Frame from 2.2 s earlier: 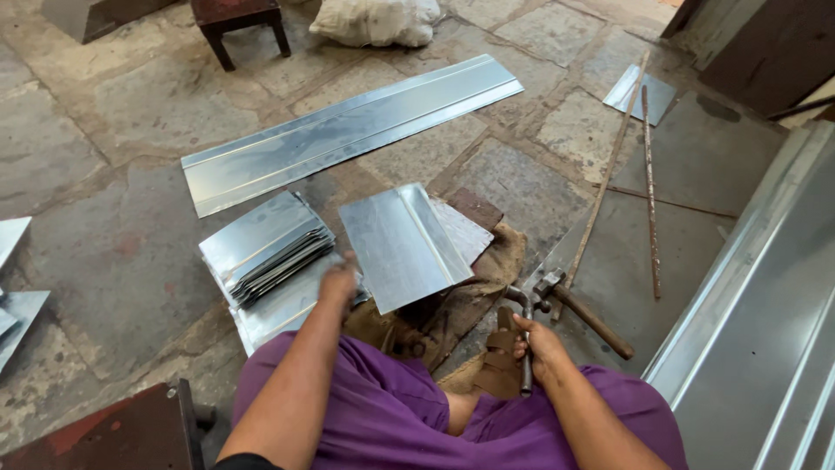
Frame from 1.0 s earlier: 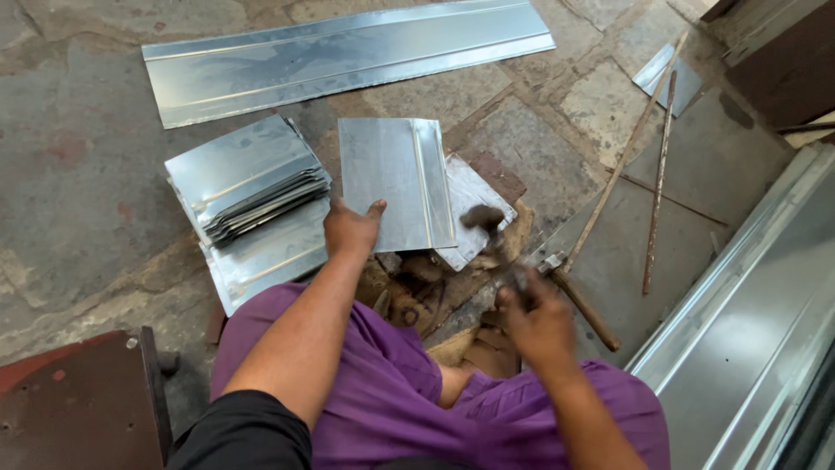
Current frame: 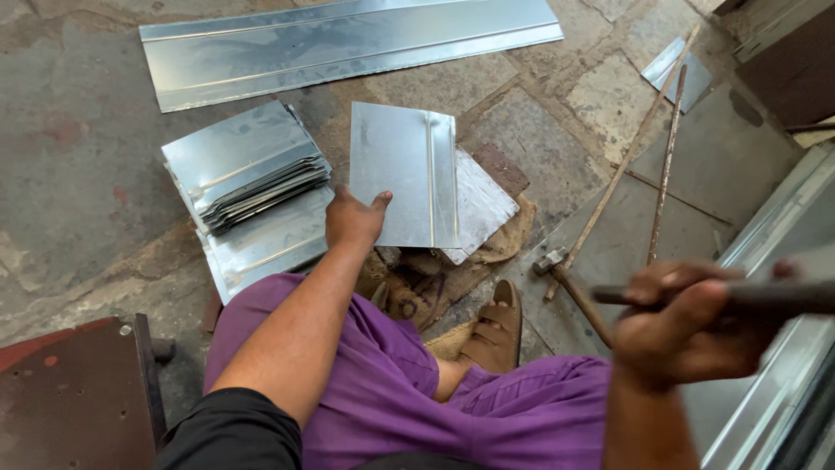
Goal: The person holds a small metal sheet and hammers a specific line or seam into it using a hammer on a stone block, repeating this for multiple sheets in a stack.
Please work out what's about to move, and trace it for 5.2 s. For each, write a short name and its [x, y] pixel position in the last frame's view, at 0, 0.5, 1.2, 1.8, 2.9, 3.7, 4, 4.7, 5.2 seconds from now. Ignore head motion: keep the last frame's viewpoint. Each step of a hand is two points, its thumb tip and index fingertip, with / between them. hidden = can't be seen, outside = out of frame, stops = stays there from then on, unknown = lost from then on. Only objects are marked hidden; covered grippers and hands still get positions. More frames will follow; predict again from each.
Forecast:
small ribbed metal sheet: [404, 176] [407, 178] [408, 189] [412, 190] [416, 196] [419, 199] [419, 210] stops
metal-handled ball-peen hammer: [770, 298] [631, 202] [763, 278] [555, 236] [504, 258] [539, 242] [764, 289] [769, 307] [758, 245]
left hand: [390, 195]/[350, 190] [391, 196]/[351, 192] [390, 204]/[351, 198] [393, 205]/[355, 199] [393, 211]/[352, 207] [395, 213]/[352, 206] [397, 216]/[355, 210] stops
right hand: [681, 300]/[715, 273] [599, 254]/[611, 239] [732, 280]/[719, 271] [545, 254]/[550, 237] [509, 269]/[506, 258] [537, 249]/[534, 250] [735, 299]/[710, 273] [668, 285]/[652, 260] [730, 260]/[714, 246]

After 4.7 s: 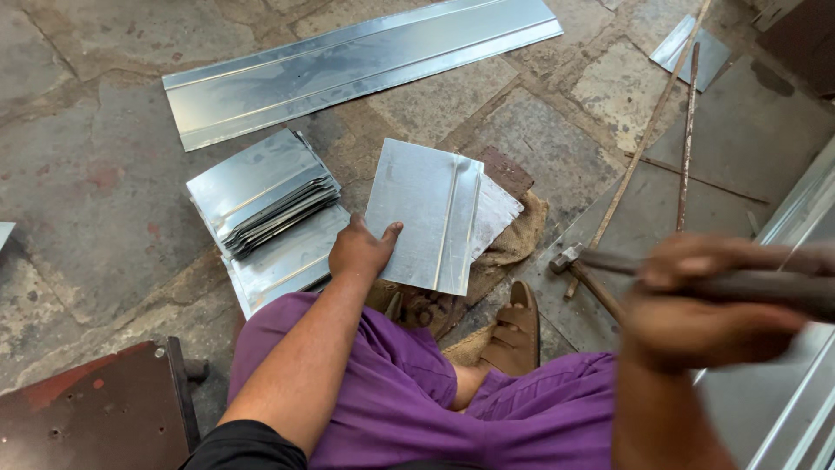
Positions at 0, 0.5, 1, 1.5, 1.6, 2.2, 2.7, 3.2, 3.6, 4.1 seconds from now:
small ribbed metal sheet: [423, 217] [423, 220] [422, 226] [422, 226] [423, 224] [422, 232] [424, 233] [422, 236] stops
metal-handled ball-peen hammer: [770, 287] [754, 223] [561, 222] [503, 263] [523, 233] [515, 256] [607, 264] [806, 266] [557, 215] [514, 250]
left hand: [401, 227]/[362, 223] [400, 228]/[362, 226] [401, 230]/[362, 223] [401, 233]/[361, 224] [401, 234]/[361, 225] [402, 235]/[363, 225] [399, 238]/[360, 228] stops
right hand: [662, 272]/[646, 248] [725, 241]/[711, 227] [560, 240]/[555, 235] [499, 262]/[512, 247] [519, 248]/[529, 238] [516, 258]/[523, 238] [567, 260]/[571, 226] [776, 294]/[774, 239] [554, 230]/[549, 223] [527, 247]/[530, 228]

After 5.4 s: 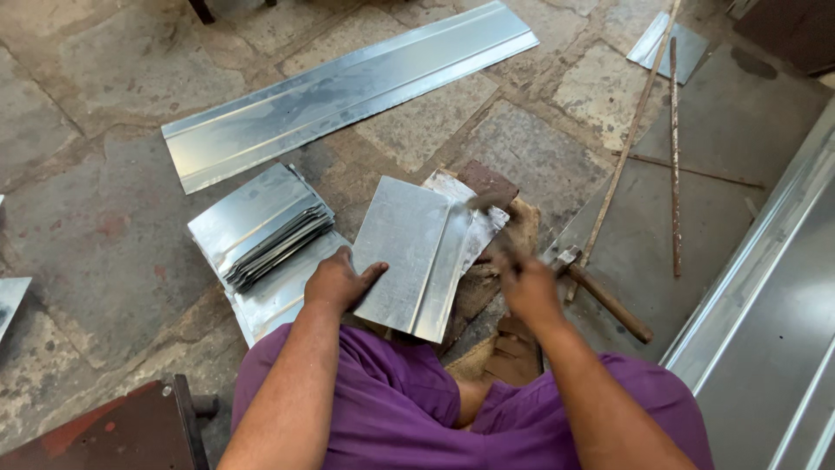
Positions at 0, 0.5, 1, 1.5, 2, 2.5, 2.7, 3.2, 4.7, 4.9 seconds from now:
small ribbed metal sheet: [410, 258] [411, 259] [411, 260] [410, 265] [411, 269] [403, 217] [405, 216] stops
metal-handled ball-peen hammer: [508, 245] [671, 200] [685, 132] [554, 166] [551, 204] [764, 269] [749, 256] [600, 187] [715, 264] [504, 284]
left hand: [389, 267]/[350, 262] [389, 269]/[350, 262] [389, 271]/[350, 264] [387, 274]/[351, 267] [386, 271]/[357, 269] [393, 235]/[364, 238] [396, 233]/[361, 237] [398, 233]/[364, 237] [397, 230]/[368, 235] [397, 229]/[370, 234]
right hand: [504, 250]/[512, 234] [596, 221]/[591, 209] [622, 189]/[628, 161] [542, 203]/[550, 180] [542, 224]/[548, 214] [785, 232]/[814, 210] [659, 283]/[694, 255] [587, 232]/[592, 223] [693, 292]/[684, 251] [503, 288]/[511, 263]

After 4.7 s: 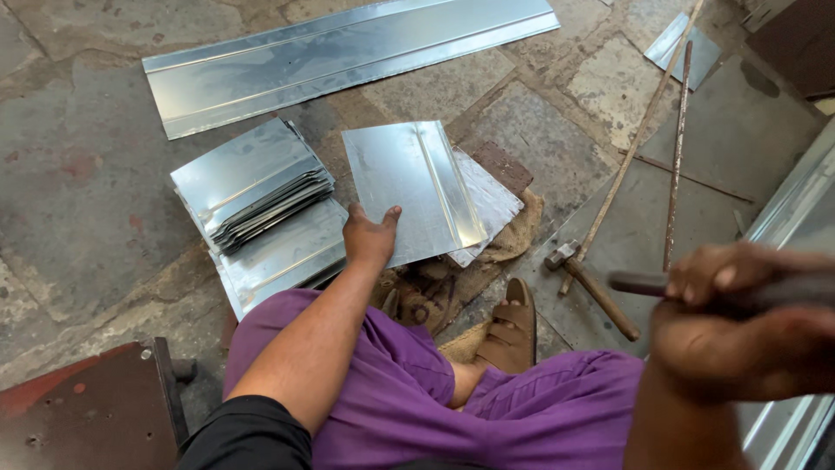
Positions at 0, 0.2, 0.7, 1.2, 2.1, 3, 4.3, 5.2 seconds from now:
small ribbed metal sheet: [412, 193] [413, 191] [413, 192] [414, 193] [420, 192] [415, 189] [436, 235] [429, 252]
metal-handled ball-peen hammer: [770, 290] [515, 278] [763, 279] [692, 180] [641, 285] [521, 243] [551, 330] [790, 272]
left hand: [398, 207]/[366, 209] [399, 206]/[368, 208] [399, 206]/[367, 208] [397, 206]/[367, 208] [400, 207]/[370, 207] [397, 208]/[366, 208] [359, 208]/[338, 198] [402, 228]/[368, 212]
right hand: [742, 315]/[735, 272] [514, 282]/[523, 257] [682, 290]/[703, 251] [646, 241]/[637, 240] [568, 285]/[579, 253] [517, 276]/[526, 253] [546, 319]/[544, 326] [721, 270]/[708, 256]

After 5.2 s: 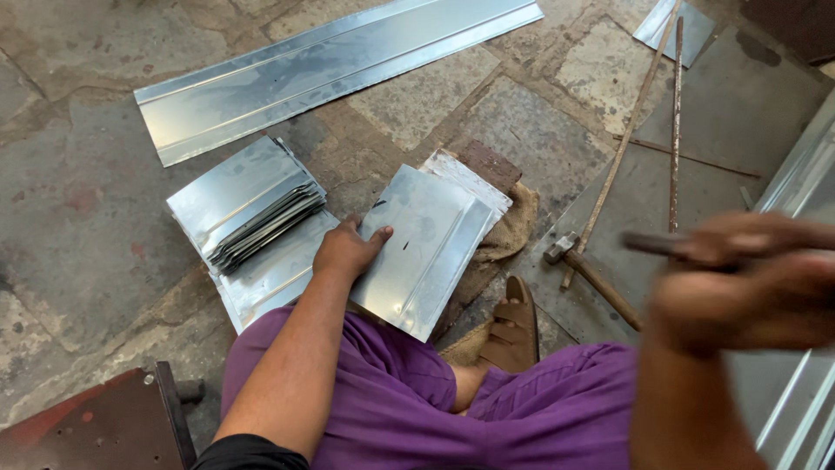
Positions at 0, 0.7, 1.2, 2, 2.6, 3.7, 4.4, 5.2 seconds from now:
small ribbed metal sheet: [420, 252] [421, 251] [421, 250] [431, 244] [431, 237] [430, 235] [427, 229] [430, 227]
metal-handled ball-peen hammer: [770, 244] [731, 213] [662, 138] [756, 188] [765, 131] [547, 175] [588, 127] [726, 138]
left hand: [391, 231]/[357, 218] [393, 230]/[355, 224] [393, 230]/[359, 222] [396, 234]/[375, 234] [395, 231]/[379, 236] [390, 231]/[376, 232] stops
right hand: [700, 248]/[687, 234] [628, 214]/[630, 206] [599, 200]/[609, 175] [662, 206]/[657, 202] [687, 168]/[674, 156] [543, 202]/[559, 177] [573, 172]/[572, 163] [645, 204]/[644, 176]

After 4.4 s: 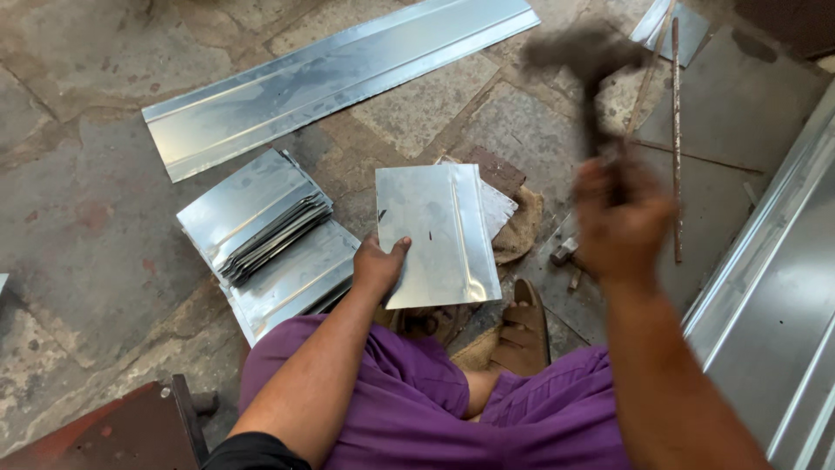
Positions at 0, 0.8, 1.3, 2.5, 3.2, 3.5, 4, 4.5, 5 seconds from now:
small ribbed metal sheet: [436, 235] [439, 233] [437, 231] [434, 222] [436, 221] [437, 220] [434, 218] [431, 215] [429, 213]
metal-handled ball-peen hammer: [596, 131] [736, 139] [598, 141] [528, 196] [605, 162] [572, 243] [737, 206] [654, 162] [507, 235]
right hand: [584, 176]/[581, 166] [658, 206]/[654, 178] [579, 188]/[588, 174] [529, 225]/[542, 198] [581, 224]/[608, 186] [542, 254]/[546, 238] [638, 241]/[649, 211] [628, 225]/[622, 205] [517, 264]/[525, 236]

